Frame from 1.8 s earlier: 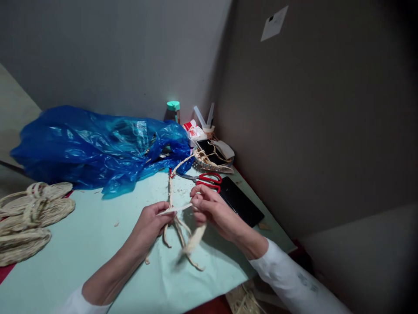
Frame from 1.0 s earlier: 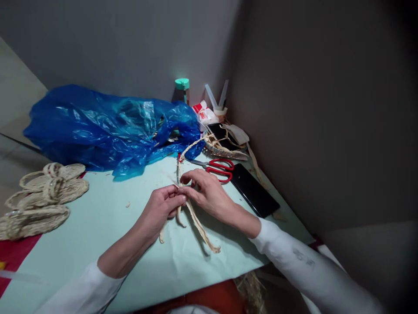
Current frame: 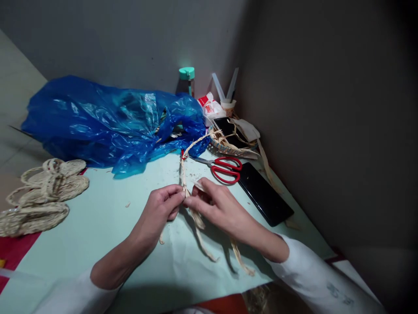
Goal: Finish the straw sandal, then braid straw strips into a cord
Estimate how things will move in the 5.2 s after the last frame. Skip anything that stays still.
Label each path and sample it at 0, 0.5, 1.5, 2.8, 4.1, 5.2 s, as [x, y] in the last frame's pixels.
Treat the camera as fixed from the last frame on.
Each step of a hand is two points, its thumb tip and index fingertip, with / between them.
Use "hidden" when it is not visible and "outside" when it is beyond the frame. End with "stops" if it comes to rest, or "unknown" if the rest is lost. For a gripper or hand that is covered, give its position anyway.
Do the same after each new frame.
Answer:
left hand: [188, 192]/[185, 201] [190, 195]/[189, 206] [190, 192]/[185, 208] [187, 197]/[188, 206] [177, 198]/[180, 211] [188, 201]/[178, 212]
right hand: [189, 198]/[201, 202] [202, 185]/[210, 196] [194, 204]/[200, 211] [181, 195]/[186, 207] [181, 201]/[182, 212] [188, 202]/[195, 216]

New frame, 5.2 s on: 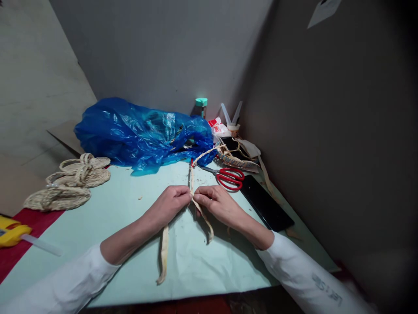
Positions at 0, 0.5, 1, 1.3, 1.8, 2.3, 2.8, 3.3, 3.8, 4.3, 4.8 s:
left hand: [196, 196]/[186, 204] [193, 197]/[187, 207] [194, 196]/[191, 206] [191, 200]/[185, 218] [194, 218]/[194, 227] [194, 193]/[195, 196] [195, 200]/[192, 205] [194, 199]/[189, 202] [196, 203]/[194, 202] [197, 210]/[193, 222] [190, 189]/[188, 185]
right hand: [196, 197]/[200, 210] [196, 218]/[190, 218] [192, 192]/[194, 204] [193, 195]/[200, 211] [188, 198]/[186, 209] [191, 197]/[187, 210] [196, 207]/[198, 214] [190, 222]/[188, 224] [190, 196]/[194, 212] [194, 197]/[196, 214] [193, 199]/[192, 218]

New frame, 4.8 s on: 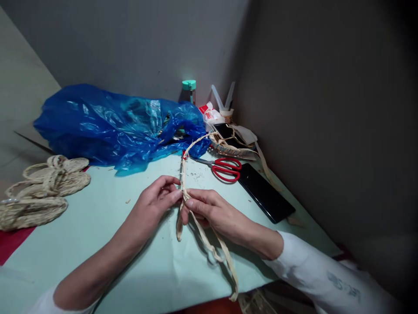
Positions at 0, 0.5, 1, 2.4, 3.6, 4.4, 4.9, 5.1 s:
wide straw strip: [264, 164] [264, 164] [264, 164] [264, 164] [264, 164] [264, 164] [264, 153] [271, 156]
left hand: [181, 188]/[179, 183] [187, 196]/[187, 197] [187, 200]/[187, 206] [185, 204]/[186, 206] [188, 197]/[190, 198] [191, 201]/[182, 207] [190, 200]/[185, 205] [187, 201]/[184, 204]
right hand: [185, 200]/[187, 221] [185, 205]/[178, 217] [190, 223]/[191, 228] [186, 204]/[193, 222] [186, 204]/[188, 220] [188, 210]/[195, 218] [267, 155]/[261, 156] [268, 146]/[264, 150]

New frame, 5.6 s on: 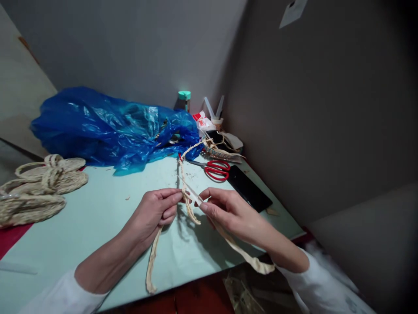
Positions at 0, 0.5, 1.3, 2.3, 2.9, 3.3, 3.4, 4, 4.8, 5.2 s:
wide straw strip: [229, 239] [217, 257] [206, 259] [221, 297] hidden hidden hidden hidden hidden hidden
left hand: [187, 195]/[185, 199] [188, 195]/[188, 196] [191, 200]/[189, 199] [186, 204]/[186, 209] [187, 202]/[188, 203] [180, 204]/[183, 213] [179, 205]/[179, 217] [180, 214]/[179, 224] [188, 202]/[184, 206] [187, 205]/[184, 213]
right hand: [201, 204]/[199, 209] [201, 217]/[199, 221] [200, 204]/[201, 200] [185, 222]/[180, 220] [184, 198]/[184, 204] [178, 203]/[181, 218] [179, 203]/[183, 218] [181, 203]/[174, 211] [180, 207]/[179, 217] [189, 208]/[189, 212]

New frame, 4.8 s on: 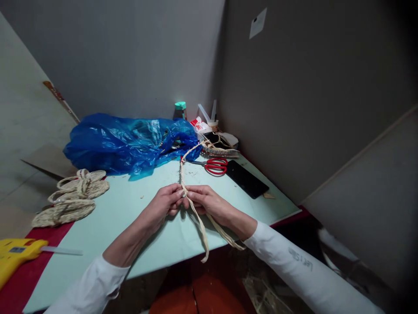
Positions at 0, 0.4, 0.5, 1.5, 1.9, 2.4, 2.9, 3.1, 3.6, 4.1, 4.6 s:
braided straw cord: [182, 176] [182, 179] [182, 179] [181, 179] [181, 176] [180, 176] [178, 175] [178, 176] [175, 172] stops
red-handled scissors: [211, 166] [211, 166] [211, 166] [211, 166] [211, 166] [211, 166] [207, 165] [210, 164] [206, 204] [198, 207] [203, 213]
left hand: [190, 191]/[187, 197] [190, 195]/[188, 203] [189, 196]/[187, 205] [186, 195]/[186, 201] [187, 195]/[183, 205] [184, 192]/[183, 201] [183, 194]/[185, 196] [183, 192]/[184, 195] [181, 193]/[179, 192] [184, 201]/[183, 192] [186, 194]/[182, 197]
right hand: [183, 195]/[183, 204] [192, 198]/[193, 202] [193, 200]/[193, 201] [188, 203]/[188, 211] [194, 193]/[193, 201] [197, 174]/[193, 170] [212, 166]/[210, 165] [214, 169]/[212, 163] [201, 212]/[199, 197] [193, 209]/[194, 204] [202, 214]/[202, 217]

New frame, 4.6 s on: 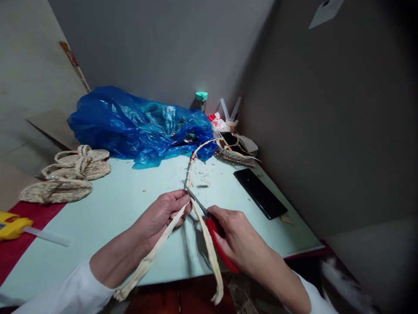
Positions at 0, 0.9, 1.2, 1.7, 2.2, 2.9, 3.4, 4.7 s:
red-handled scissors: [212, 225] [239, 183] [229, 183] stops
left hand: [199, 202]/[193, 204] [193, 197]/[192, 204] [193, 199]/[194, 205] [193, 205]/[190, 203] [187, 204]/[185, 216] [190, 205]/[188, 207] [198, 208]/[192, 208] [192, 210]/[189, 220]
right hand: [211, 227]/[211, 231] [213, 177]/[209, 178] [227, 210]/[224, 215] [184, 199]/[190, 214] [191, 204]/[199, 221] [189, 206]/[191, 221] [195, 209]/[198, 223] [190, 203]/[193, 218]

